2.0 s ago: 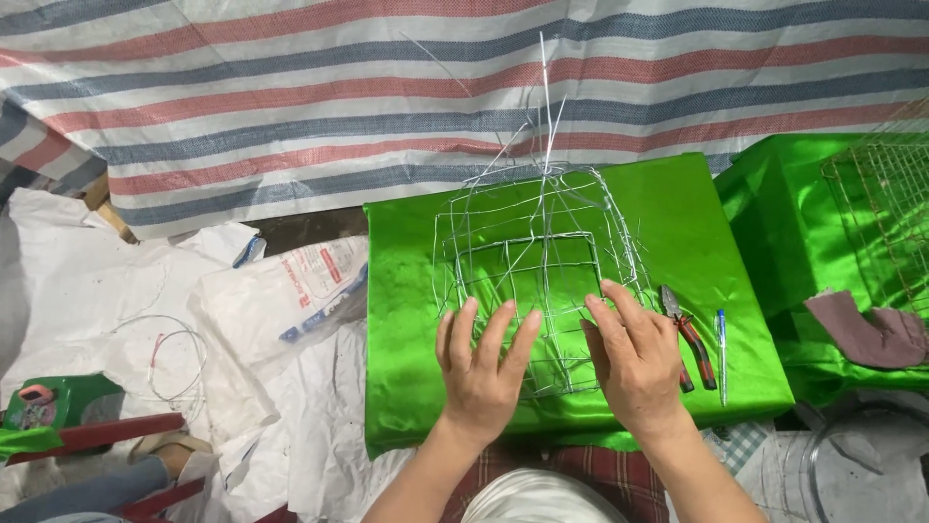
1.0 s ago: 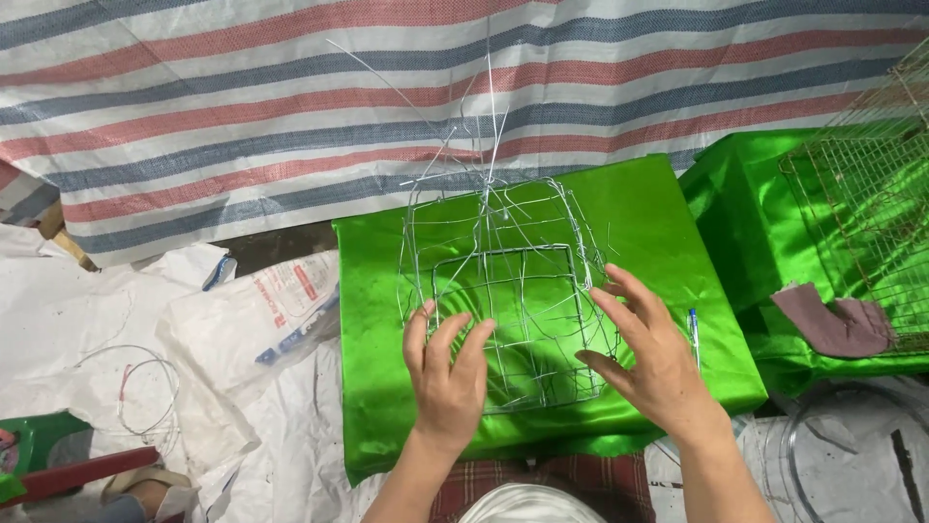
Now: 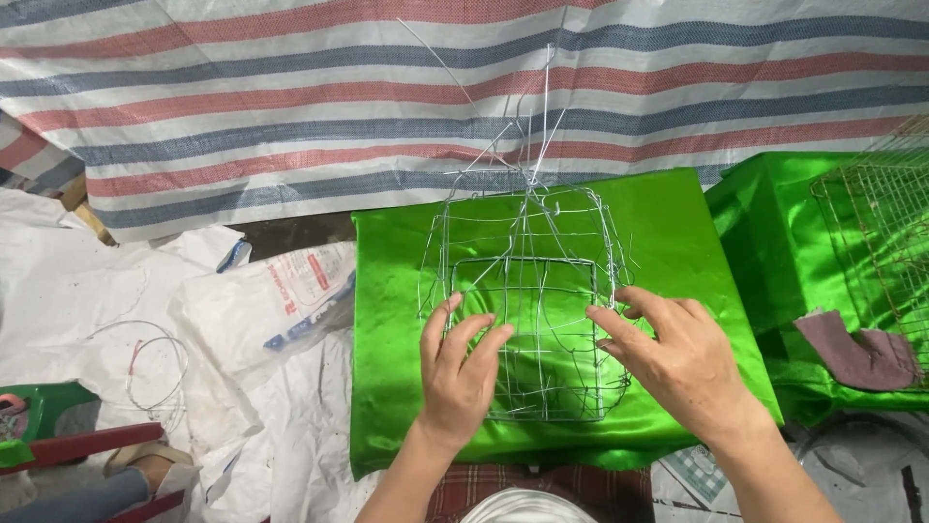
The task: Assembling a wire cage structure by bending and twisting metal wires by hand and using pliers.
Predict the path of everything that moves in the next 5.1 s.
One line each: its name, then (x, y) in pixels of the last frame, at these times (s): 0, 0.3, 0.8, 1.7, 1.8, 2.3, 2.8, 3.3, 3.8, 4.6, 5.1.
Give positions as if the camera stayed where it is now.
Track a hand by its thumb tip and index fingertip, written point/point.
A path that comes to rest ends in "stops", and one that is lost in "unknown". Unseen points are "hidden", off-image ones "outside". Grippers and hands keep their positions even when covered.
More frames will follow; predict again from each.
left hand: (500, 333)/(506, 323) (511, 341)/(511, 334) (514, 349)/(512, 341) (506, 347)/(507, 343) (506, 348)/(506, 345) (503, 343)/(503, 340) (505, 343)/(503, 338) (505, 341)/(503, 337) (500, 341)/(499, 337) (505, 340)/(505, 336) (507, 339)/(508, 335)
right hand: (602, 339)/(597, 310) (604, 341)/(598, 319) (636, 328)/(601, 331) (550, 357)/(610, 304) (547, 330)/(615, 290) (579, 322)/(639, 288) (538, 351)/(611, 311) (528, 342)/(609, 331) (534, 343)/(613, 326) (522, 350)/(589, 325) (520, 350)/(555, 318)

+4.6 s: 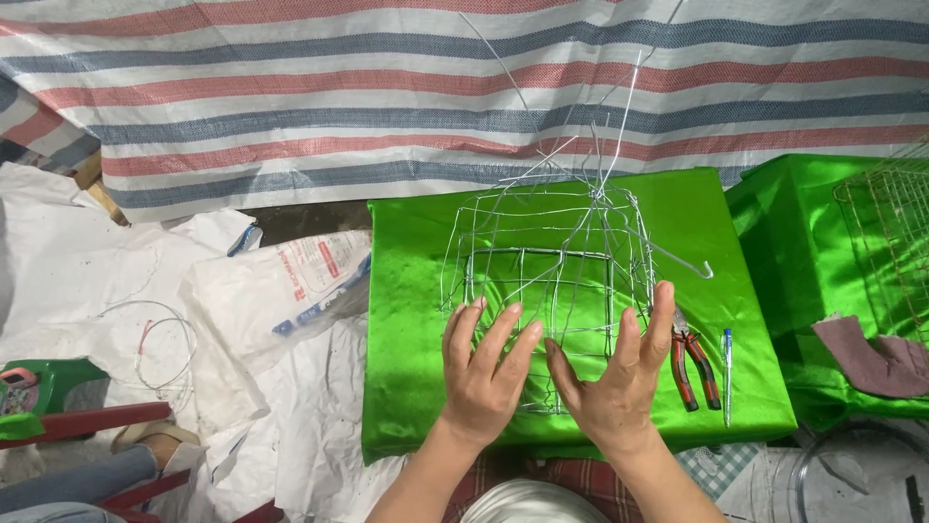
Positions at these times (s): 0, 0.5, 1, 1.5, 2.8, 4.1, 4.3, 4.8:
left hand: (532, 328)/(536, 322) (535, 327)/(539, 321) (543, 334)/(549, 326) (529, 319)/(499, 288) (495, 258)/(498, 253) (484, 253)/(486, 251) (507, 257)/(508, 253) (534, 320)/(524, 305)
right hand: (551, 337)/(628, 313) (547, 338)/(587, 306) (552, 340)/(585, 309) (554, 338)/(585, 309) (552, 337)/(575, 321) (556, 338)/(576, 327) (558, 334)/(581, 319) (560, 354)/(603, 318)

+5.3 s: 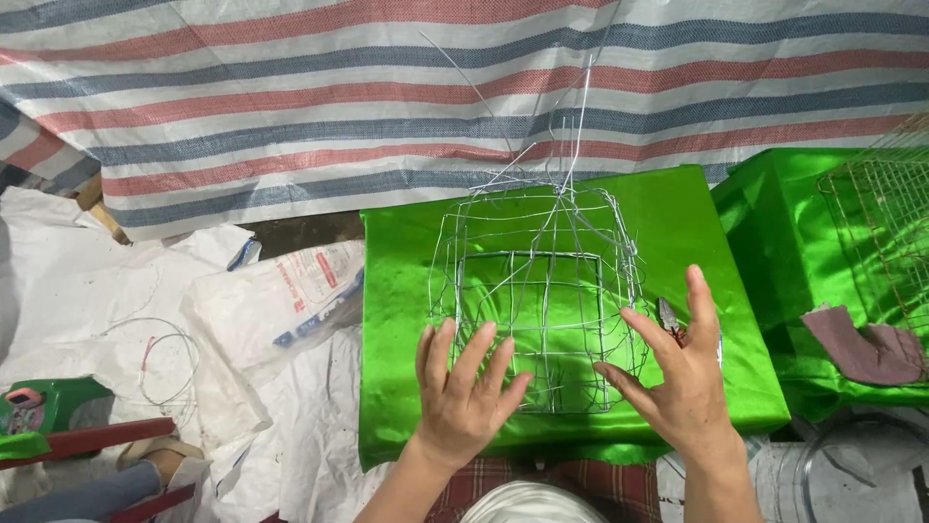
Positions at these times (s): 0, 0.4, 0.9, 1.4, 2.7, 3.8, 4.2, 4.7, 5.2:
left hand: (538, 369)/(504, 349) (503, 330)/(537, 322) (529, 334)/(541, 323) (534, 343)/(544, 335) (522, 353)/(524, 355) (471, 334)/(463, 315) (472, 330)/(464, 314) (454, 346)/(456, 321) (455, 345)/(457, 315)
right hand: (599, 366)/(627, 308) (626, 344)/(624, 310) (620, 328)/(608, 307) (617, 323)/(603, 311) (607, 345)/(608, 313) (601, 352)/(600, 308) (598, 351)/(595, 310) (604, 353)/(612, 307) (601, 350)/(654, 303)

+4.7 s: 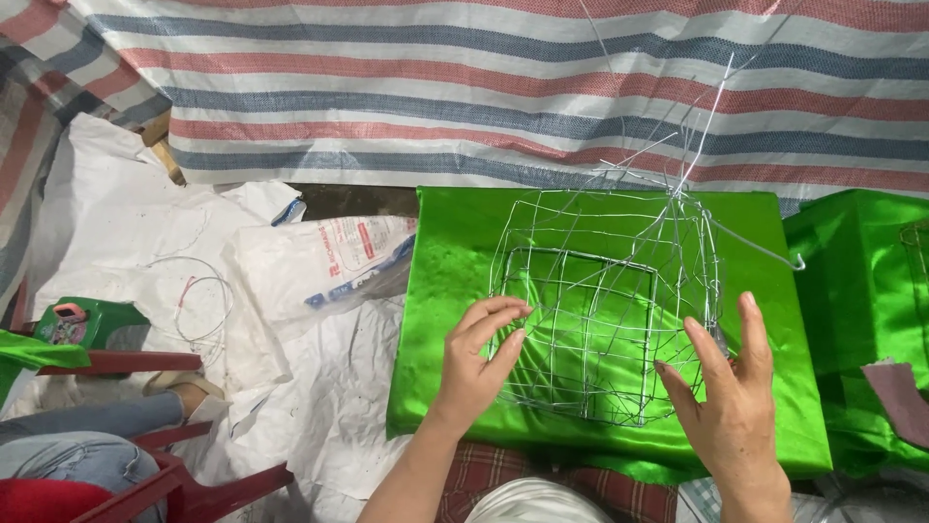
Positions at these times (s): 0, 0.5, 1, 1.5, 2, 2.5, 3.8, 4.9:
silver wire cage frame: (604, 299) (606, 300) (604, 300) (603, 299) (604, 300) (605, 298) (605, 299) (606, 320)
left hand: (522, 332)/(528, 309) (521, 332)/(528, 303) (524, 329)/(541, 286) (524, 325)/(538, 295) (522, 322)/(534, 308) (538, 333)/(541, 322) (535, 323)/(539, 318) (583, 430)/(587, 406)
right hand: (667, 367)/(691, 322) (663, 364)/(741, 325) (686, 338)/(711, 311) (695, 339)/(708, 314) (699, 338)/(713, 313) (700, 341)/(706, 322) (694, 343)/(707, 321) (688, 272)/(709, 237)

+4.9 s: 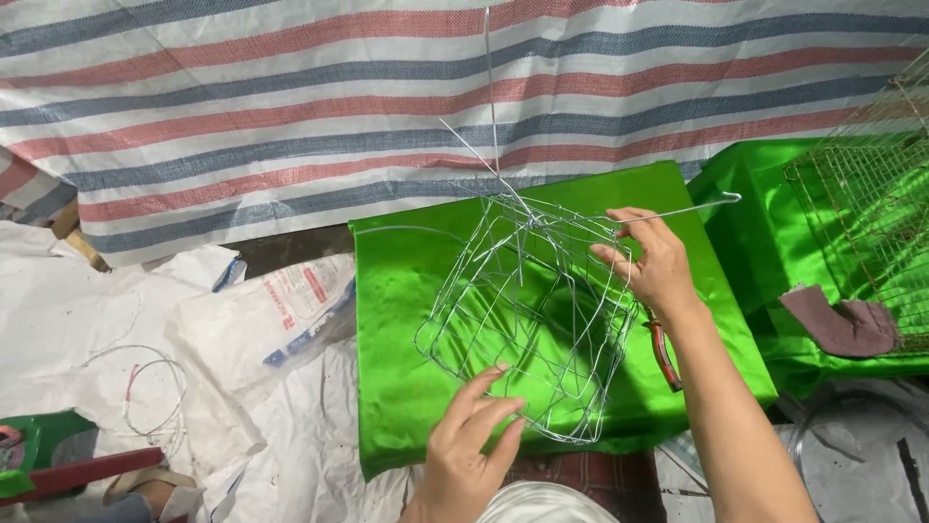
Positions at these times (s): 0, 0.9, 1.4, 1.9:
left hand: (521, 423)/(520, 399) (433, 334)/(406, 286) (449, 374)/(452, 349) (453, 378)/(451, 354)
right hand: (597, 251)/(609, 215) (551, 410)/(588, 340) (610, 355)/(612, 312) (626, 363)/(638, 310)

